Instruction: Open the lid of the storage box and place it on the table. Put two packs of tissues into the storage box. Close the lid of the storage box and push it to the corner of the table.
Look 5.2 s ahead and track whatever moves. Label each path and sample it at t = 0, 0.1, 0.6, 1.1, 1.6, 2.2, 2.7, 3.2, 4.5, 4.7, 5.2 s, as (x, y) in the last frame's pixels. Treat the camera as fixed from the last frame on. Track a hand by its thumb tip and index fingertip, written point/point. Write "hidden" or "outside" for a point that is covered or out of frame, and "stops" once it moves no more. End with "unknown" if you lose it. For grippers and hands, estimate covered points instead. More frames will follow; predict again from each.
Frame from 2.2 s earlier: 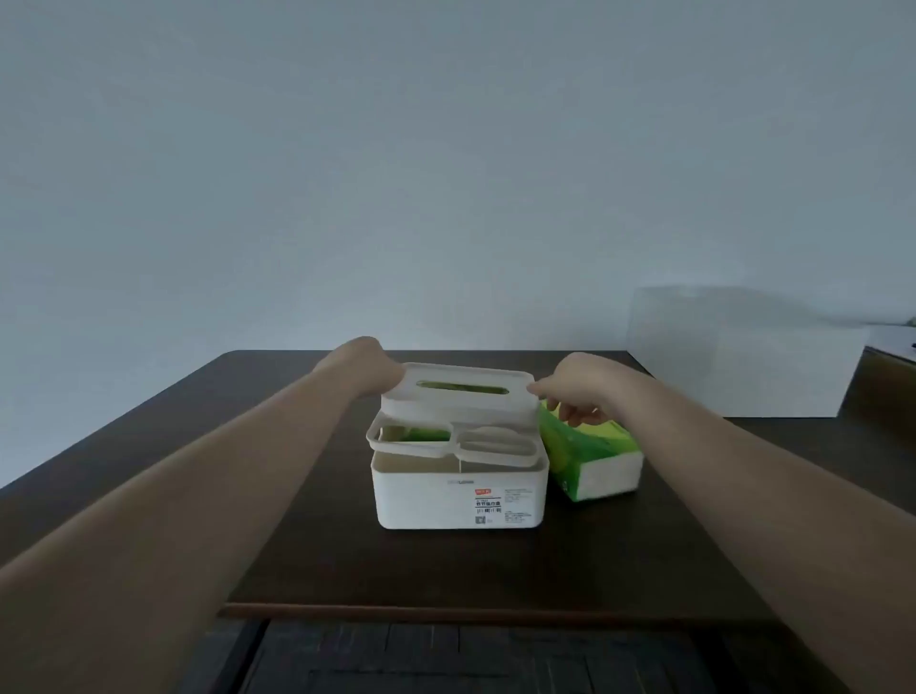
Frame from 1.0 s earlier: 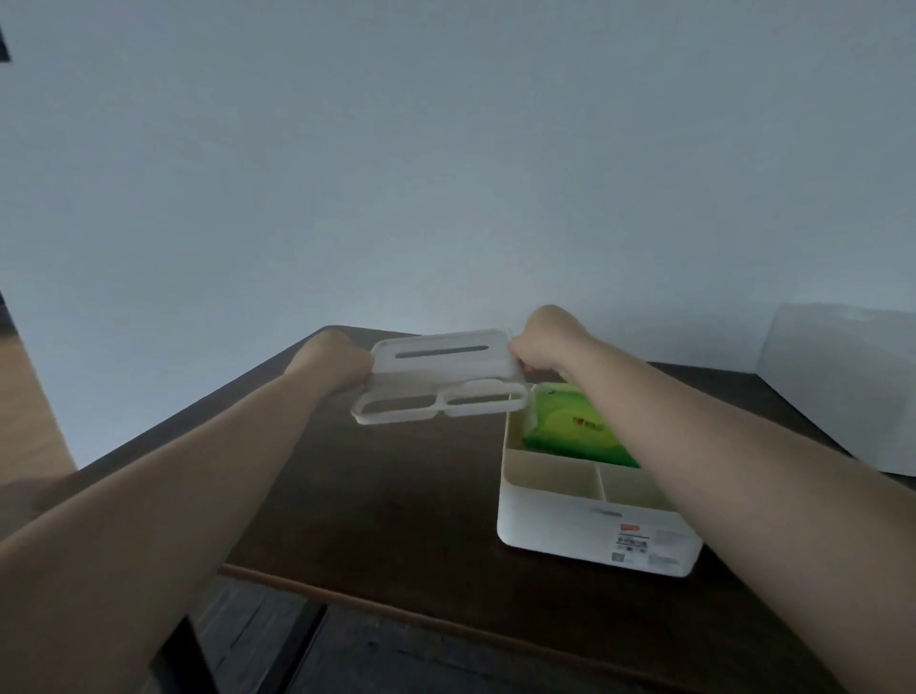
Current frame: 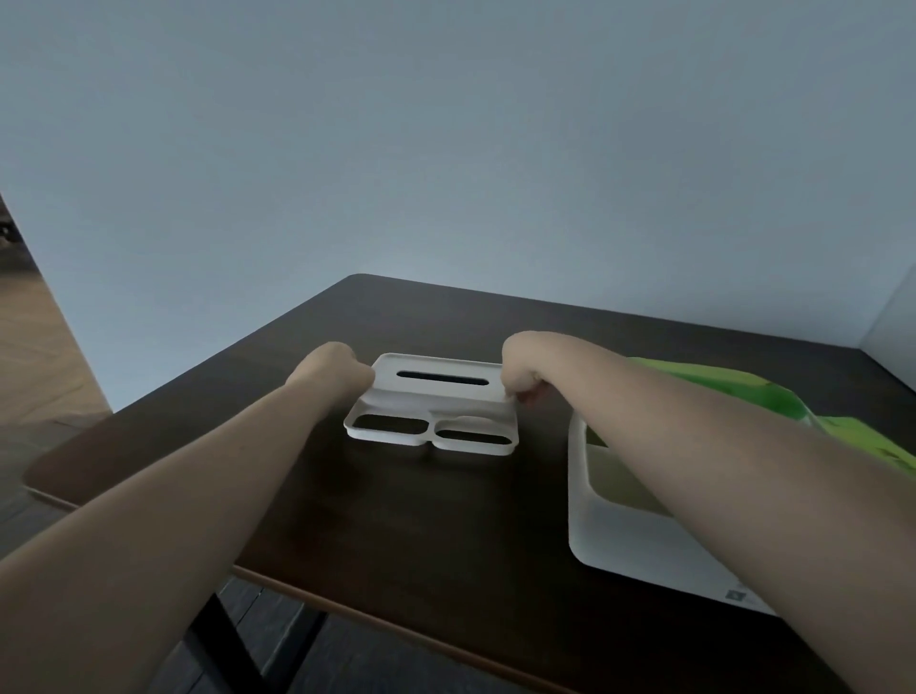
white slotted box lid: (437, 402) (436, 402) (452, 404) (452, 404) (452, 404) (452, 404) (452, 404) (452, 404) (436, 399) (448, 401) (491, 334)
flat green tissue pack: (723, 388) (723, 388) (723, 388) (723, 388) (760, 412) (727, 299) (668, 330) (622, 354) hidden hidden hidden
thick green tissue pack: (869, 444) (869, 444) (869, 444) (869, 444) (883, 516) (900, 386) (784, 357) (731, 429) (726, 417) stops
left hand: (350, 381)/(351, 381) (351, 378)/(349, 381) (453, 335)/(454, 348) (685, 365)/(610, 394) (671, 369)/(665, 373) (632, 279)/(636, 282) (586, 355)/(591, 373) (600, 367)/(584, 348) (389, 366)/(382, 375) (391, 367)/(387, 380) (403, 320)/(404, 327)
right hand: (518, 383)/(528, 403) (520, 375)/(528, 400) (601, 319)/(616, 351) (813, 420)/(833, 392) (820, 471)/(828, 413) (863, 351)/(894, 299) (761, 362)/(730, 260) (710, 453)/(632, 369) (497, 382)/(510, 365) (499, 389)/(515, 368) (578, 304)/(581, 318)

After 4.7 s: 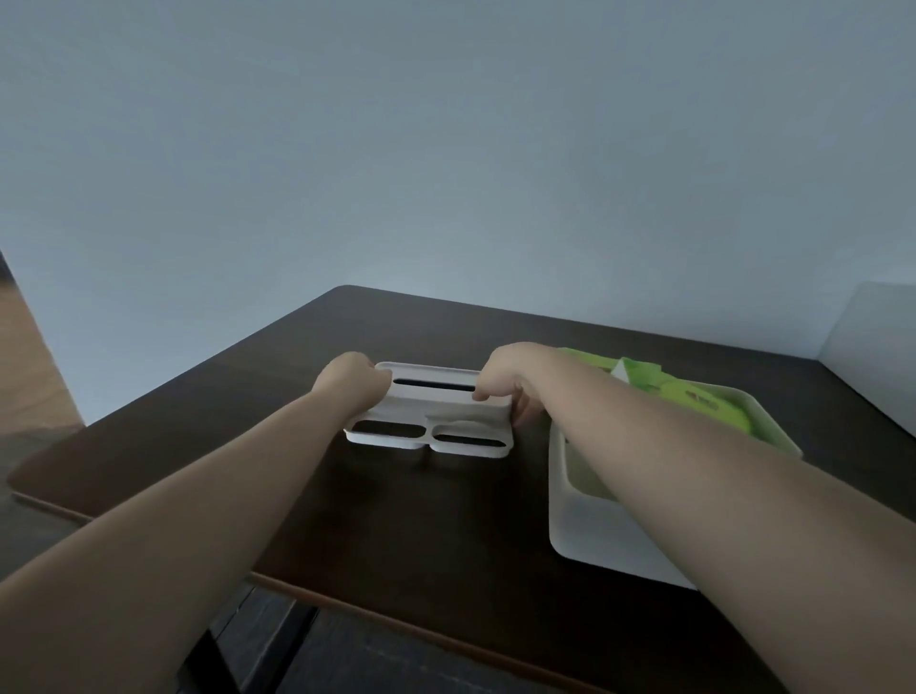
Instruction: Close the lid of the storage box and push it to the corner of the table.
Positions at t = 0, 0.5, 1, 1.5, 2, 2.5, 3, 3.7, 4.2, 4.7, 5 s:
white slotted box lid: (432, 409) (495, 353) (781, 437) (789, 468) (787, 471) (775, 466) (745, 458) (798, 495) (797, 508) (855, 544) outside
white storage box: (627, 515) (627, 515) (627, 515) (627, 515) (627, 515) (627, 515) (627, 515) (654, 509) (652, 509) (657, 512) (693, 510)
thick green tissue pack: (690, 401) (690, 401) (690, 401) (690, 401) (690, 401) (690, 401) (690, 401) (690, 401) (690, 401) (714, 435) (758, 429)
left hand: (378, 373)/(374, 385) (390, 326)/(392, 332) (538, 326)/(530, 343) (561, 358)/(570, 375) (550, 365)/(569, 381) (546, 365)/(565, 376) (550, 361)/(578, 362) (577, 380)/(570, 436) (566, 386)/(558, 430) (561, 468)/(558, 490) (598, 468)/(608, 495)
right hand: (482, 394)/(497, 374) (556, 313)/(558, 325) (745, 384)/(759, 381) (782, 421)/(781, 420) (796, 426)/(790, 429) (779, 420)/(786, 432) (762, 408)/(724, 407) (765, 402)/(749, 418) (772, 410)/(756, 418) (816, 536)/(787, 545) (851, 523)/(822, 530)

